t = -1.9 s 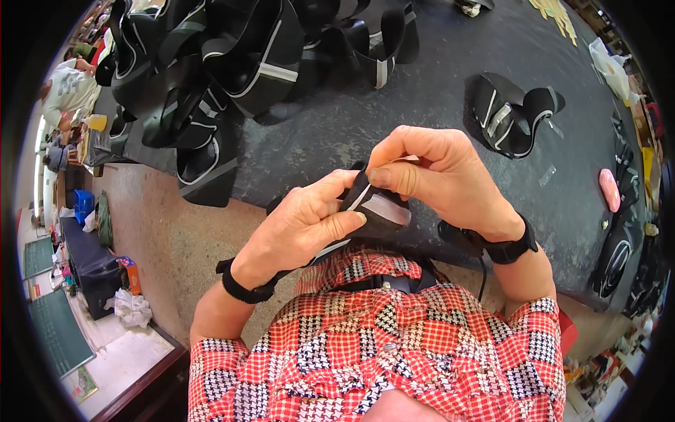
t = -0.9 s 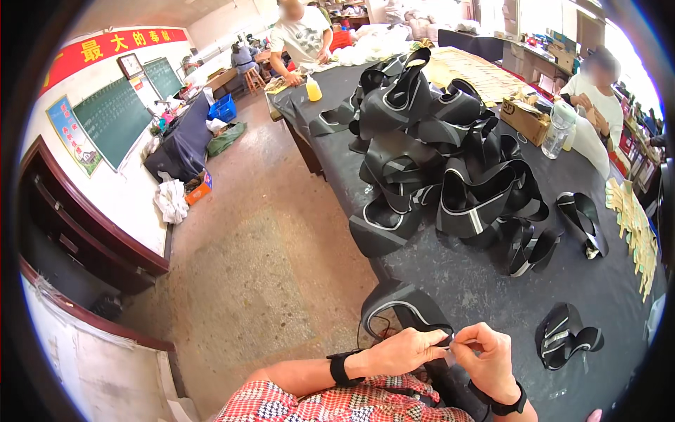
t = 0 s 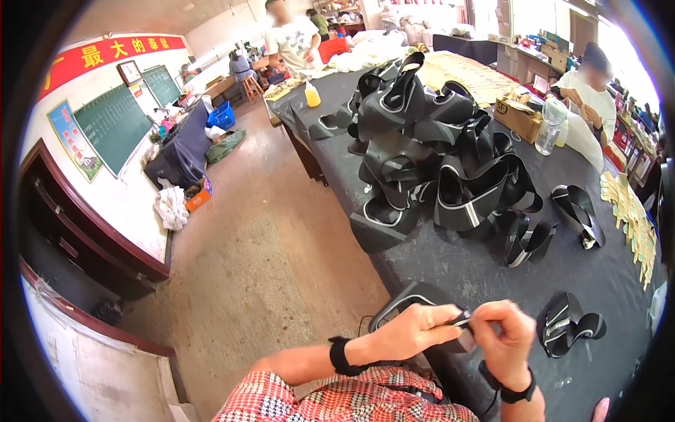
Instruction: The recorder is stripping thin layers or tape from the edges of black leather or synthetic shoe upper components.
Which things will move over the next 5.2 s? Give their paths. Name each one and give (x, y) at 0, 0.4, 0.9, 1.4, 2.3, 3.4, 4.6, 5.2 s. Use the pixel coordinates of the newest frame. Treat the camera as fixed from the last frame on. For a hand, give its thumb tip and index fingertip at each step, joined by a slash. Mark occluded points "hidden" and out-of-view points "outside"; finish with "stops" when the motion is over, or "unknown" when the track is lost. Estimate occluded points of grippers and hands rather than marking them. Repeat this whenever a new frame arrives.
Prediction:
black shoe upper with white tape: (427, 308) (482, 256) (468, 285) (469, 286) (464, 286) (479, 278) (487, 270) (491, 272)
left hand: (461, 332)/(468, 325) (478, 305)/(484, 299) (453, 319)/(457, 315) (459, 287)/(470, 296) (471, 302)/(478, 300) (484, 279)/(492, 279) (495, 281)/(498, 286) (496, 281)/(496, 290)
right hand: (477, 318)/(484, 315) (536, 307)/(541, 303) (501, 313)/(503, 302) (482, 309)/(490, 288) (478, 346)/(484, 341) (462, 342)/(469, 339) (493, 317)/(491, 321) (484, 325)/(479, 329)

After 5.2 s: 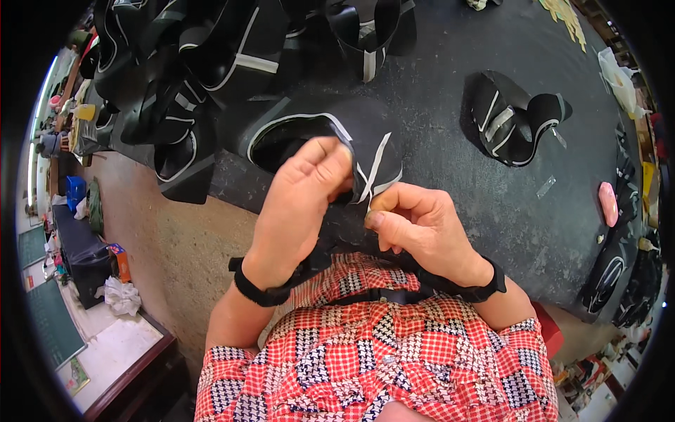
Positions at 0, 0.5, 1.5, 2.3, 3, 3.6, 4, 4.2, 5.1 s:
black shoe upper with white tape: (325, 135) (326, 130) (345, 113) (337, 84) (369, 92) (344, 123) (340, 163) (335, 170) (331, 133)
left hand: (341, 145)/(354, 155) (337, 149)/(350, 151) (327, 115)/(355, 116) (342, 144)/(325, 78) (364, 132)/(342, 74) (354, 156)/(361, 138) (346, 141)/(346, 125) (352, 120)/(359, 113) (333, 82)/(343, 88)
right hand: (374, 217)/(373, 224) (387, 204)/(391, 186) (373, 181)/(362, 183) (366, 141)/(354, 159) (386, 156)/(373, 167) (399, 104)/(400, 107) (370, 118)/(376, 120) (363, 148)/(374, 144) (338, 180)/(343, 172)

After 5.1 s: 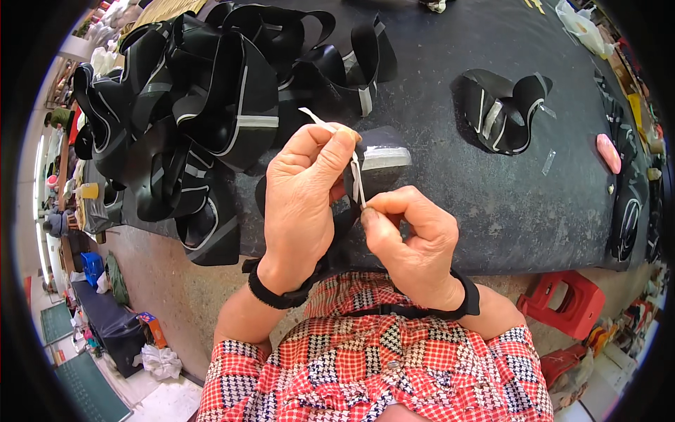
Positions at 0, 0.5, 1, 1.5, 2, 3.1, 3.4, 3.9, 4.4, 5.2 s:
black shoe upper with white tape: (353, 179) (348, 180) (360, 182) (367, 184) (348, 213) (361, 257) (363, 251) (361, 256) (358, 261) (397, 202)
left hand: (344, 133)/(354, 136) (333, 136)/(343, 140) (341, 138)/(352, 144) (346, 139)/(356, 146) (410, 243)/(398, 234) (414, 308)/(374, 273) (418, 309)/(380, 276) (411, 322)/(377, 292) (396, 337)/(359, 302) (359, 284)/(330, 242)
right hand: (368, 218)/(371, 211) (358, 212)/(354, 224) (369, 214)/(366, 234) (390, 236)/(399, 227) (397, 214)/(392, 208) (410, 277)/(420, 263) (396, 267)/(396, 252) (390, 217)/(389, 211) (392, 279)/(379, 257) (464, 215)/(434, 175)

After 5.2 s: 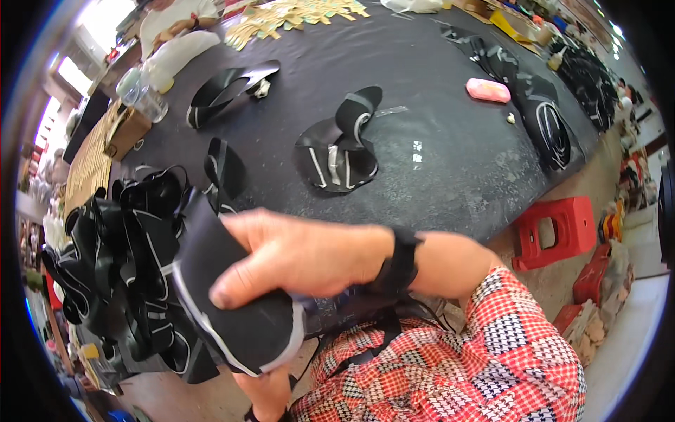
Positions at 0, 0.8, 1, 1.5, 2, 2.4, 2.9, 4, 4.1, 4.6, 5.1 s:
black shoe upper with white tape: (232, 295) (426, 125) stops
black shoe upper with white tape: (340, 146) (344, 152) (336, 169) (272, 258) (238, 286) (284, 291) (262, 258) (193, 264) (200, 265) (214, 276) (252, 284)
left hand: (286, 352)/(247, 330) (320, 182)/(315, 157) (307, 196)/(289, 196) (276, 301)/(265, 282) (242, 325)/(233, 291) (240, 333)/(225, 289) (255, 271)/(272, 259) (203, 301)/(175, 263) (200, 299)/(185, 261) (211, 288)/(209, 258) (275, 301)/(263, 267)
right hand: (219, 299)/(204, 283) (448, 184)/(444, 176) (380, 221)/(373, 216) (276, 272)/(271, 265) (270, 325)/(255, 289) (332, 308)/(291, 305) (297, 276)/(278, 255) (371, 295)/(360, 289) (324, 261)/(307, 250) (263, 277)/(247, 265) (255, 262)/(261, 268)

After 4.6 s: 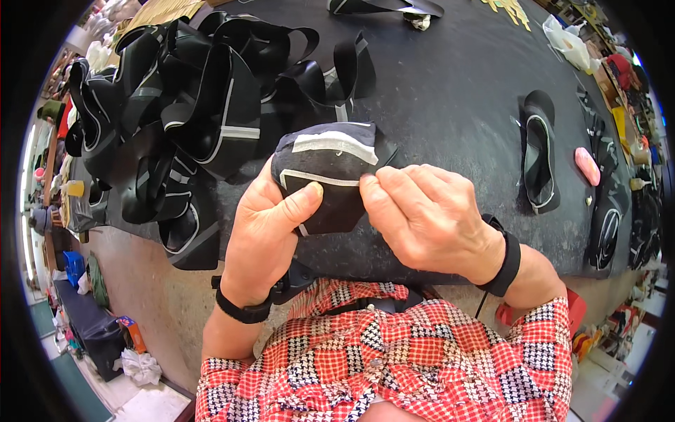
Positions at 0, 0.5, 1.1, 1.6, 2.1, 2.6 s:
black shoe upper with white tape: (331, 174) (359, 204) (362, 221) (374, 222) (370, 218) (368, 214)
left hand: (319, 186)/(327, 148) (357, 232)/(362, 189) (394, 259)/(393, 233) (412, 253)/(409, 232) (405, 252)/(403, 234) (396, 250)/(399, 221)
right hand: (384, 204)/(380, 183) (399, 186)/(395, 195) (407, 227)/(402, 206) (434, 245)/(440, 227) (430, 229)/(430, 225) (419, 217)/(420, 205)

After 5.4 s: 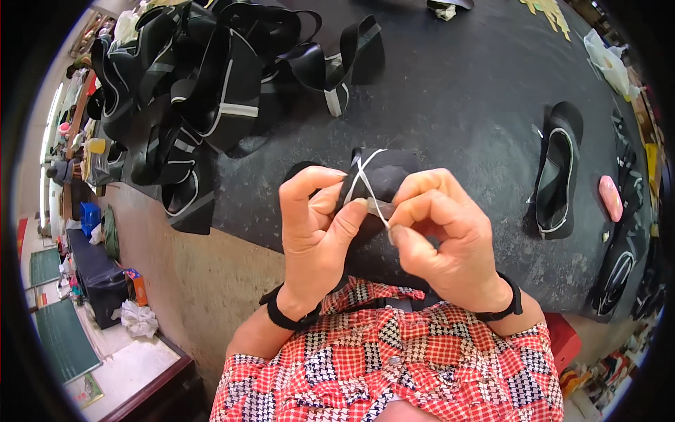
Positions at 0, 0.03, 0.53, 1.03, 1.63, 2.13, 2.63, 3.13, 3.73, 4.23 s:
black shoe upper with white tape: (369, 190) (368, 189) (363, 180) (352, 165) (352, 167) (336, 180) (326, 182) (312, 187) (315, 203) (337, 232)
left hand: (367, 209)/(338, 169) (368, 208)/(340, 168) (357, 193)/(346, 170) (341, 174)/(346, 164) (359, 181)/(352, 173) (316, 147)/(318, 142) (328, 115)/(333, 126) (314, 111)/(325, 124) (343, 149)/(343, 157) (353, 240)/(342, 176)
right hand: (394, 236)/(397, 230) (392, 237)/(396, 231) (353, 229)/(351, 236) (337, 212)/(337, 223) (363, 134)/(362, 141) (353, 162)/(350, 149) (344, 187)/(341, 163) (331, 194)/(325, 174) (342, 164)/(354, 141) (367, 210)/(361, 207)

